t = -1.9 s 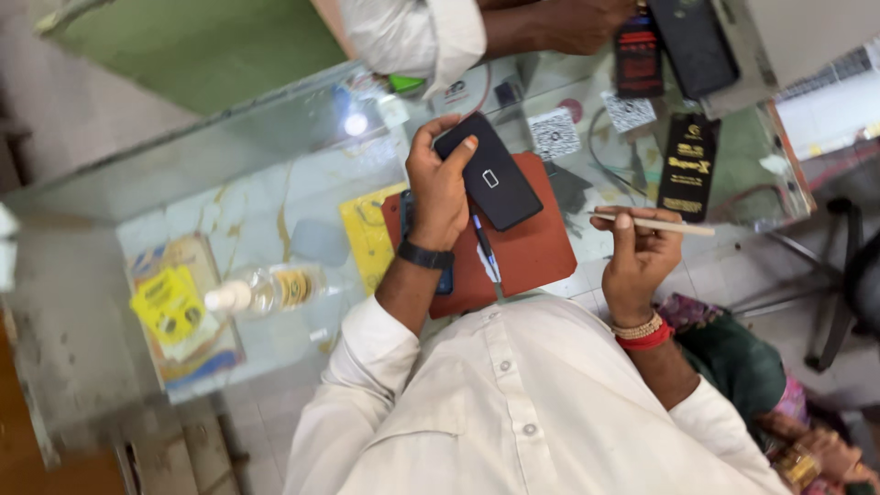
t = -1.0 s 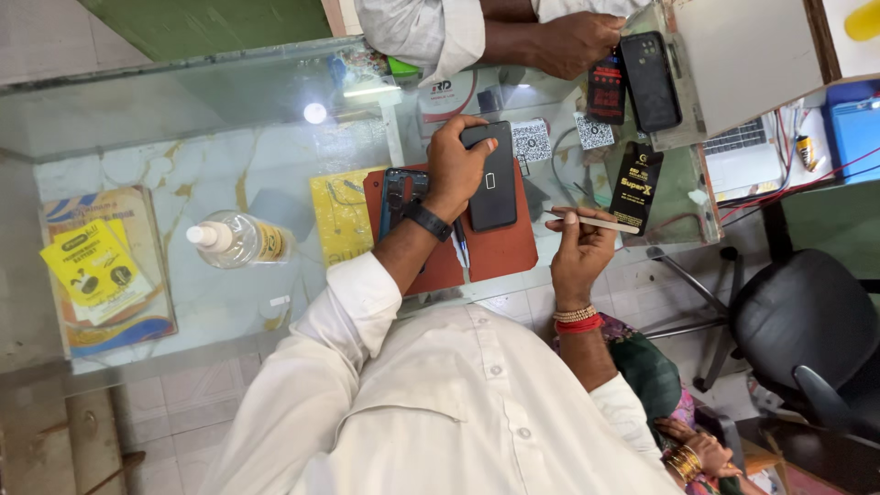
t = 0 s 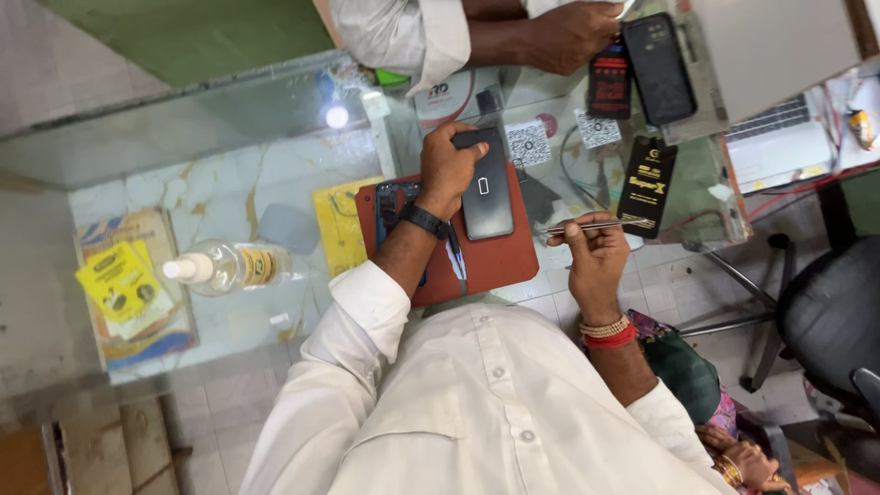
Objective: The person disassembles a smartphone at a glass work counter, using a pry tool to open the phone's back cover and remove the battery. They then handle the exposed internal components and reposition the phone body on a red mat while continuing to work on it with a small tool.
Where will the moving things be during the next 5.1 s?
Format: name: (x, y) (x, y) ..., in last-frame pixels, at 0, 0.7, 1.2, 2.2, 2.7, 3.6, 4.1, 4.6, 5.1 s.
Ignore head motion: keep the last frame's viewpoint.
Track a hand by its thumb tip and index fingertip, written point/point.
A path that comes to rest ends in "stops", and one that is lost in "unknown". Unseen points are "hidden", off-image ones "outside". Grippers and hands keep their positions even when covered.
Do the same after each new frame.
black smartphone body: (483, 184) (480, 189) (481, 190) (486, 190) (486, 190) (477, 182) (350, 234) (367, 283) (346, 290)
metal tweezers: (594, 226) (603, 214) (672, 343) (583, 249) (549, 243) (555, 239) (510, 250) (470, 213) (576, 186)
blue and black screwdriver: (455, 253) (455, 253) (455, 253) (455, 253) (455, 253) (455, 253) (455, 253) (458, 224) (569, 188)
left hand: (487, 143)/(481, 129) (482, 154)/(471, 140) (484, 153)/(474, 139) (489, 153)/(477, 138) (490, 154)/(481, 142) (475, 149)/(466, 131) (327, 205)/(310, 189) (357, 254)/(345, 237) (336, 256)/(332, 240)
right hand: (571, 224)/(577, 221) (581, 212)/(577, 209) (746, 362)/(717, 353) (554, 240)/(561, 245) (529, 236)/(542, 240) (528, 243)/(535, 219) (492, 264)/(501, 246) (453, 232)/(475, 233) (563, 204)/(577, 210)

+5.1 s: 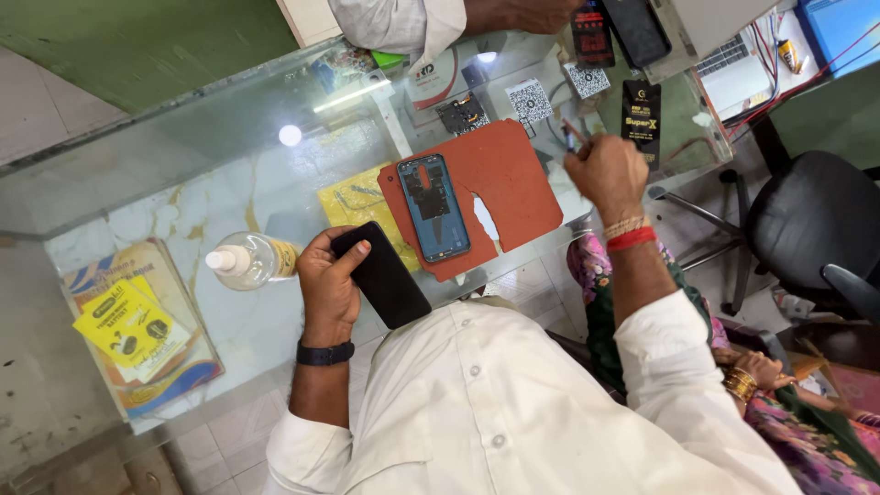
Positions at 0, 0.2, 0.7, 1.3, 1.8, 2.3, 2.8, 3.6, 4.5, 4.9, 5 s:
black smartphone body: (381, 275) (374, 273) (371, 287) (380, 278) (399, 249) (409, 230) (397, 257) (347, 288) (378, 254) (467, 191) (483, 187)
metal tweezers: (577, 136) (590, 116) (470, 201) (542, 173) (692, 148) (603, 136) (459, 193) (459, 200) (569, 149) (544, 197) (552, 199)
blue and black screwdriver: (569, 140) (578, 125) (603, 135) (603, 135) (596, 136) (588, 136) (452, 198) (377, 205) stops
blue phone back cover: (433, 208) (433, 208) (433, 207) (506, 178) (569, 147) stops
left hand: (365, 243)/(357, 229) (355, 242)/(346, 227) (353, 256)/(344, 242) (366, 245)/(360, 232) (388, 212)/(380, 197) (395, 193)/(384, 177) (377, 227)/(361, 211) (324, 273)/(303, 258) (366, 232)/(345, 214) (463, 162)/(451, 146) (483, 156)/(471, 138)
right hand: (568, 155)/(581, 159) (569, 134)/(592, 133) (458, 221)/(478, 219) (533, 189)/(545, 194) (649, 144)/(682, 156) (587, 152)/(599, 156) (456, 208)/(469, 203) (446, 221)/(457, 213) (571, 163)/(576, 164) (520, 227)/(526, 198) (523, 220)/(530, 196)

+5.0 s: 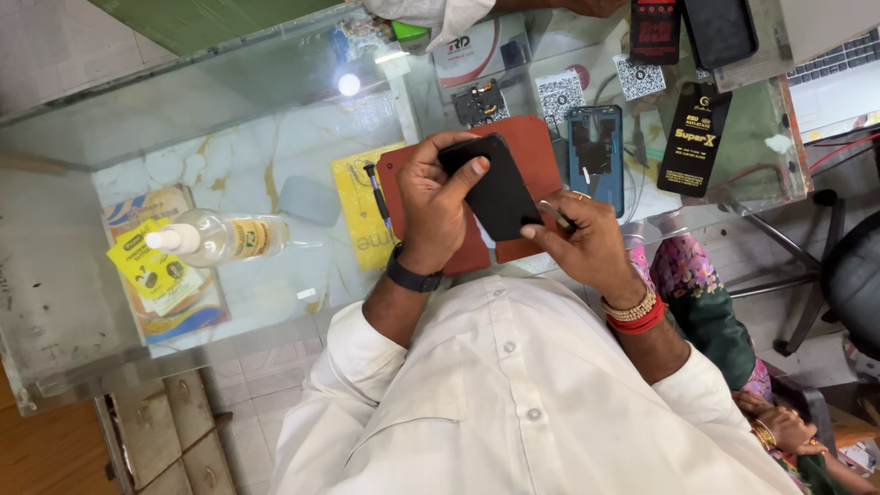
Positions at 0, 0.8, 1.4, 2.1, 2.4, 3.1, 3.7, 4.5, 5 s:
metal tweezers: (560, 216) (526, 229) (526, 239) (482, 202) (477, 204) (371, 248) (346, 218) hidden hidden
small black motherboard cover: (477, 104) (477, 104) (477, 104) (477, 104) (477, 104) (477, 104) (478, 105) (455, 178) (444, 245)
left hand: (483, 160)/(474, 137) (444, 205)/(452, 170) (436, 208)/(438, 189) (389, 230)/(383, 225) (381, 228)/(377, 222) (364, 227)/(361, 227) (360, 213)/(332, 195) (422, 235)/(402, 180) (449, 280)/(445, 220)
right hand: (523, 233)/(536, 208) (532, 199)/(528, 194) (519, 224)/(523, 211) (488, 196)/(470, 177) (486, 193)/(464, 174) (523, 191)/(522, 163) (505, 119)/(493, 82) (479, 176)/(471, 165) (460, 237)/(454, 228)

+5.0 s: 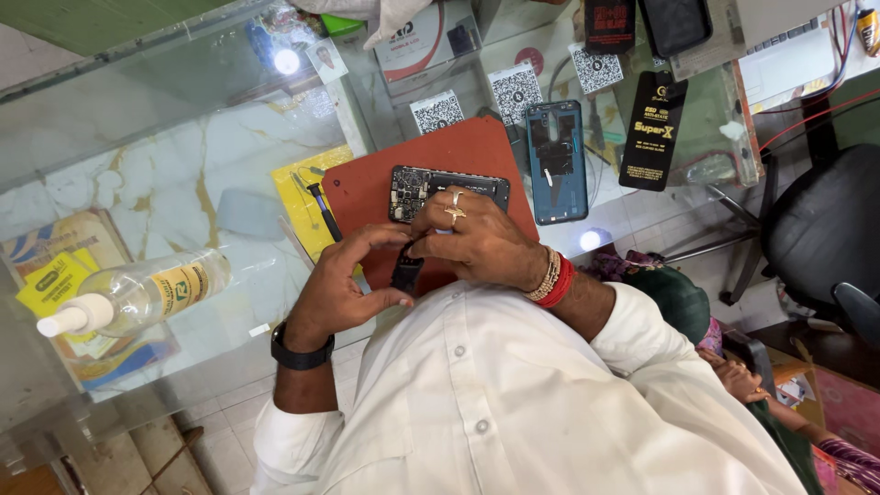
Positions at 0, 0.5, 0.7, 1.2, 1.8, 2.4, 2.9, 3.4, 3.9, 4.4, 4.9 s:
small black motherboard cover: (407, 268) (390, 219) (403, 212) (413, 203) stops
left hand: (415, 305)/(405, 241) (394, 251)/(386, 187) (404, 243)/(401, 174) (410, 232)/(417, 169) (412, 231)/(416, 169) (415, 232)/(418, 169) (415, 232)/(417, 169) (414, 234)/(416, 169) (413, 235)/(417, 170) stops
right hand: (423, 259)/(416, 252) (485, 216)/(484, 202) (480, 223)/(481, 210) (439, 229)/(439, 188) (434, 226)/(436, 176) (432, 223)/(434, 180) (425, 220)/(431, 179) (433, 212)/(443, 168) (432, 217)/(437, 172) (428, 222)/(432, 178) (434, 217)/(434, 178)

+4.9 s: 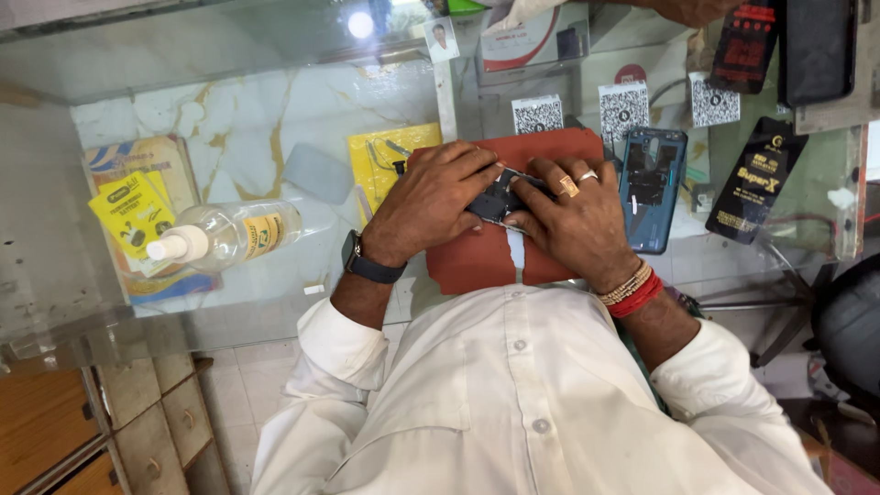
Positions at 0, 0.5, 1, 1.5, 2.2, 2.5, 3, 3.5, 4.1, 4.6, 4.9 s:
black smartphone body: (520, 201) (513, 195) (512, 195) (514, 199) (538, 204) (538, 204) (525, 205) (524, 204) (526, 205) (526, 201) (519, 201)
blue and black screwdriver: (400, 169) (400, 169) (400, 169) (402, 192) (468, 227) (561, 233) (752, 211) (731, 202) (725, 202) (575, 161) (532, 146)
left hand: (475, 231)/(499, 172) (464, 236)/(467, 201) (477, 233)/(479, 216) (415, 202)/(396, 209) (466, 242)/(455, 242) (544, 255)/(543, 232) (478, 238)/(479, 219) (474, 223)/(473, 220) (478, 225)/(477, 221) (484, 220)/(479, 220) (479, 219)/(483, 213)
right hand: (508, 219)/(518, 180) (482, 209)/(497, 164) (493, 214)/(489, 189) (496, 220)/(499, 209) (517, 276)/(531, 247) (538, 259)/(545, 241) (722, 209)/(764, 193) (695, 200)/(783, 192) (694, 202)/(787, 195) (553, 172)/(615, 127) (522, 159)/(567, 106)

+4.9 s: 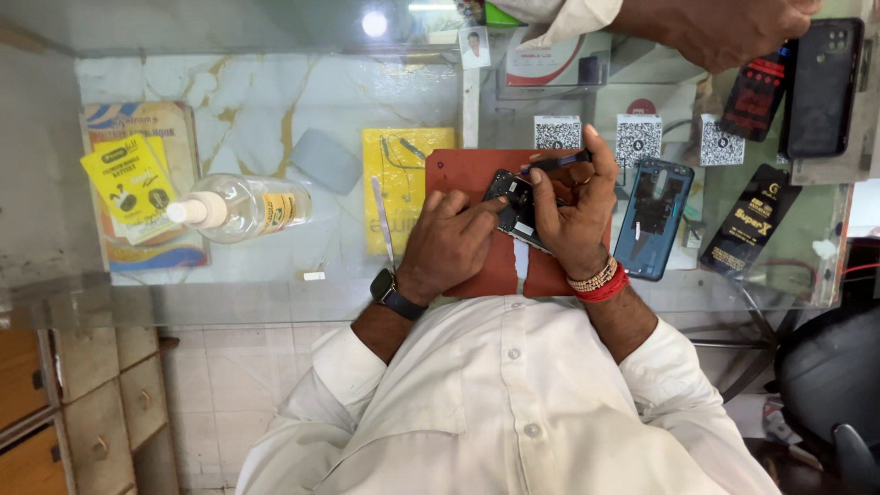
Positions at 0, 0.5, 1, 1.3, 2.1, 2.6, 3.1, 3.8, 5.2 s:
blue and black screwdriver: (554, 161) (554, 159) (556, 157) (554, 160) (514, 170) (520, 172) (516, 167) (517, 168) (713, 242)
left hand: (489, 226)/(493, 221) (489, 226)/(491, 225) (489, 225)/(494, 220) (488, 226)/(495, 218) (490, 221)/(502, 202) (497, 223)/(502, 207) (496, 255)/(493, 250) (487, 265)/(490, 246) (493, 292)/(493, 243)
right hand: (539, 173)/(591, 127) (537, 169)/(588, 125) (538, 168)/(588, 124) (535, 172)/(582, 130) (510, 173)/(517, 133) (514, 170)/(515, 132) (510, 167)/(511, 126) (509, 176)/(513, 129) (691, 238)/(774, 237)

